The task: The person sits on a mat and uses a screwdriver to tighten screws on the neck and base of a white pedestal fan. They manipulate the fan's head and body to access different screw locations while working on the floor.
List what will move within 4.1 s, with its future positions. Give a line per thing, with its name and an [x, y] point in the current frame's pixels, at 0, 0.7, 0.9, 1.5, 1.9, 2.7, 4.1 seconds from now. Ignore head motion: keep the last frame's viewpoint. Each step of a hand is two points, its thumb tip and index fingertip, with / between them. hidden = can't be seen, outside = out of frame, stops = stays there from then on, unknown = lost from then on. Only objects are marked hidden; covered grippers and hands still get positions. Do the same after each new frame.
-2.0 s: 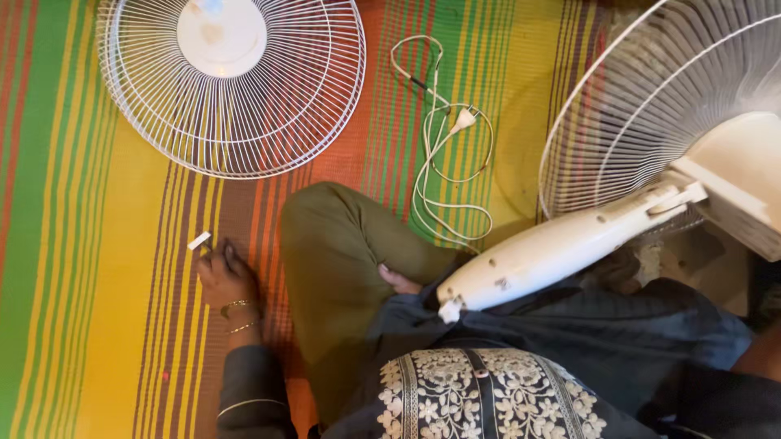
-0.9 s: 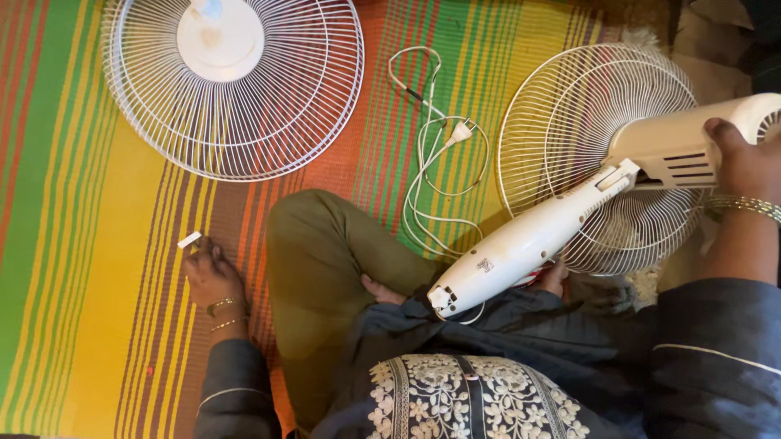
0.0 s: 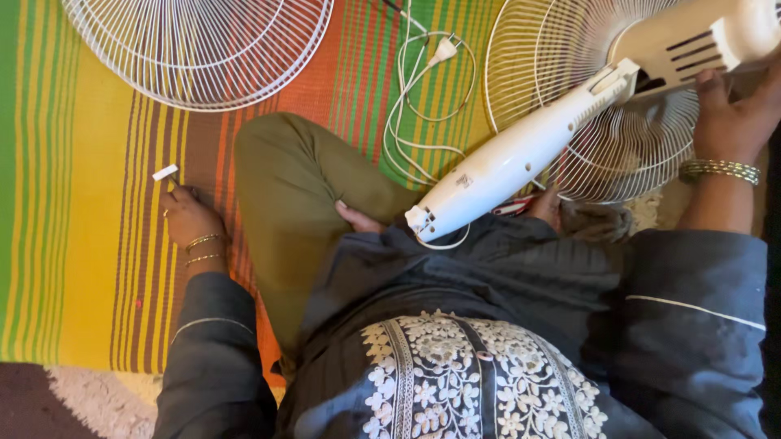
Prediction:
left hand: [191, 195]/[185, 196] [242, 146]/[240, 139] [174, 189]/[169, 181] [397, 119]/[398, 104] [406, 118]/[404, 96] [432, 157]/[435, 148] [429, 195]/[431, 189]
right hand: [704, 75]/[763, 41] [504, 190]/[501, 183] [520, 174]/[518, 169] [411, 132]/[414, 125] [406, 137]/[412, 134] [481, 220]/[483, 214] [527, 166]/[531, 163]

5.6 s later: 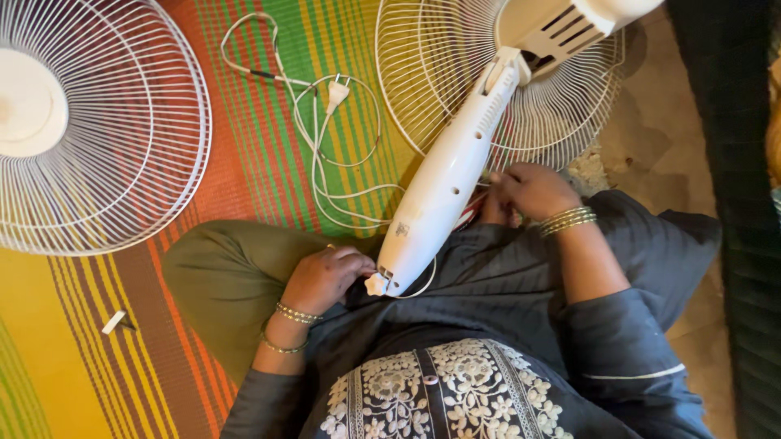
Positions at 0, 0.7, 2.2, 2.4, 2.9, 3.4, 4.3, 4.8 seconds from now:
screwdriver with red, white and black handle: [469, 215] hidden [473, 240] [496, 251] [431, 289] [398, 281] [369, 265] [390, 292]
left hand: [362, 272]/[366, 268] [371, 261]/[370, 258] [367, 240]/[370, 228] [358, 234]/[364, 224] [370, 218]/[381, 225] [375, 221]/[386, 227] [349, 218]/[358, 212] [390, 362]/[374, 282]
right hand: [492, 178]/[505, 190] [459, 233]/[450, 208] [479, 249]/[475, 233] [498, 268]/[491, 231] [448, 307]/[453, 253] [408, 295]/[400, 244] [358, 292]/[359, 238] [386, 306]/[407, 261]

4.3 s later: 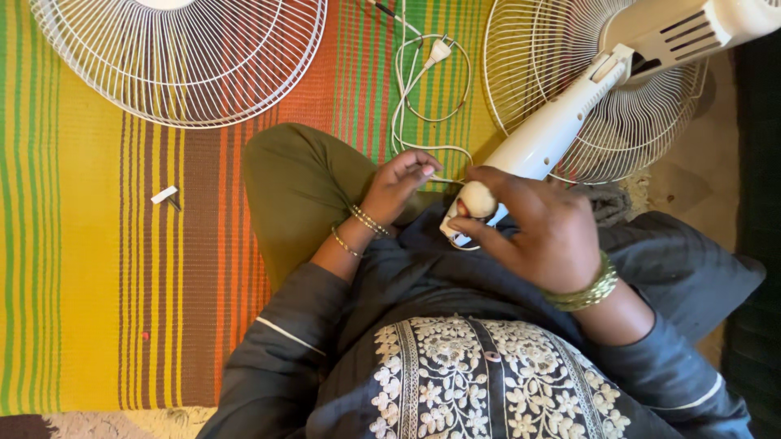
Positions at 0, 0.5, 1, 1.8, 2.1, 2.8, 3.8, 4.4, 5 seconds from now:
screwdriver with red, white and black handle: [471, 204] [492, 232] [512, 239] [501, 239] [496, 251] [458, 246] [461, 237] [482, 252] [493, 239]
left hand: [428, 168]/[435, 166] [499, 289]/[491, 214] [520, 275]/[519, 230] [484, 265]/[501, 224] [482, 272]/[495, 231] [461, 261]/[456, 238] [461, 252]/[457, 219] [459, 252]/[478, 228] [458, 246]/[473, 234]
right hand: [456, 226]/[476, 172] [472, 249]/[514, 207] [543, 281]/[556, 229] [520, 290]/[514, 244] [491, 281]/[502, 240] [451, 284]/[471, 226] [454, 258]/[463, 222] [505, 301]/[491, 250] [495, 286]/[485, 253]

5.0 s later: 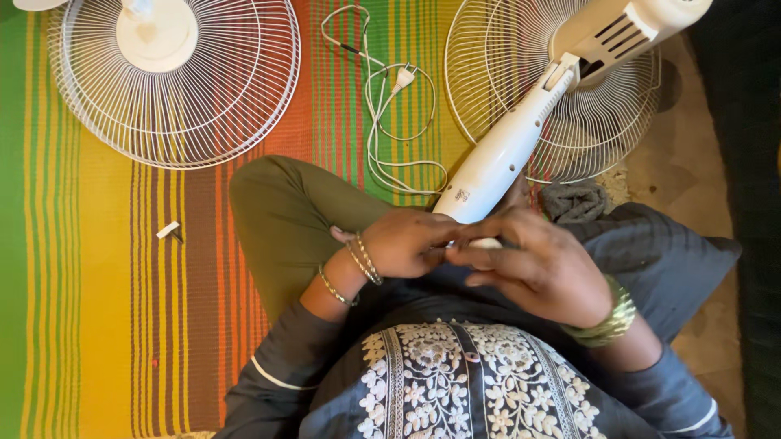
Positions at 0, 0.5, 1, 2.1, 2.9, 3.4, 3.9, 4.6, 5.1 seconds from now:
white pedestal fan head with neck and rear grille: [548, 89] [548, 89] [548, 89] [548, 89] [548, 89] [548, 89] [548, 89] [521, 73] [519, 71]
screwdriver with red, white and black handle: [476, 246] [474, 253] [462, 243] [457, 244] [503, 256] [458, 263] [457, 218] [578, 138] [585, 134]
left hand: [446, 258]/[459, 244] [448, 253]/[472, 229] [435, 246]/[460, 224] [433, 266]/[444, 235] [402, 213]/[391, 208] [381, 237]/[372, 240] [420, 225]/[394, 206] [444, 237]/[414, 218] [448, 231]/[419, 214]
right hand: [480, 289]/[466, 258] [478, 279]/[476, 238] [455, 265]/[463, 222] [443, 268]/[461, 226] [472, 265]/[506, 243] [467, 289]/[444, 259] [427, 224]/[448, 194] [653, 100]/[618, 108] [655, 93]/[626, 101]

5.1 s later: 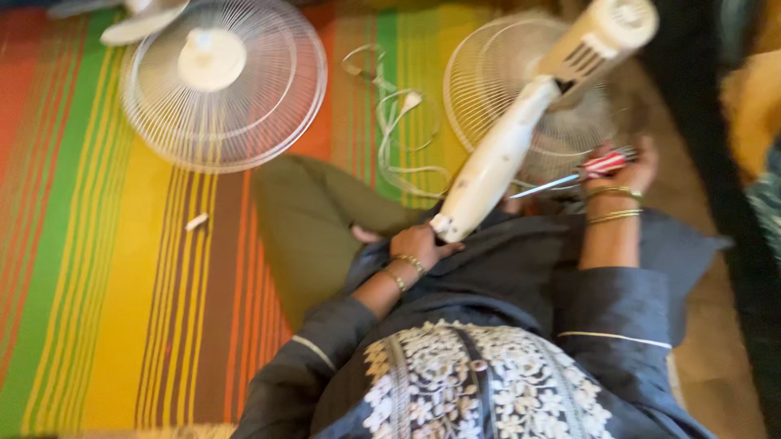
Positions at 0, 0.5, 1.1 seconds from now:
screwdriver with red, white and black handle: [588, 171] [598, 186] [571, 195]
left hand: [463, 249]/[435, 235] [383, 289]/[381, 286] [373, 241]/[364, 239]
right hand: [649, 135]/[623, 143] [652, 147]/[635, 156] [620, 130]/[600, 145]

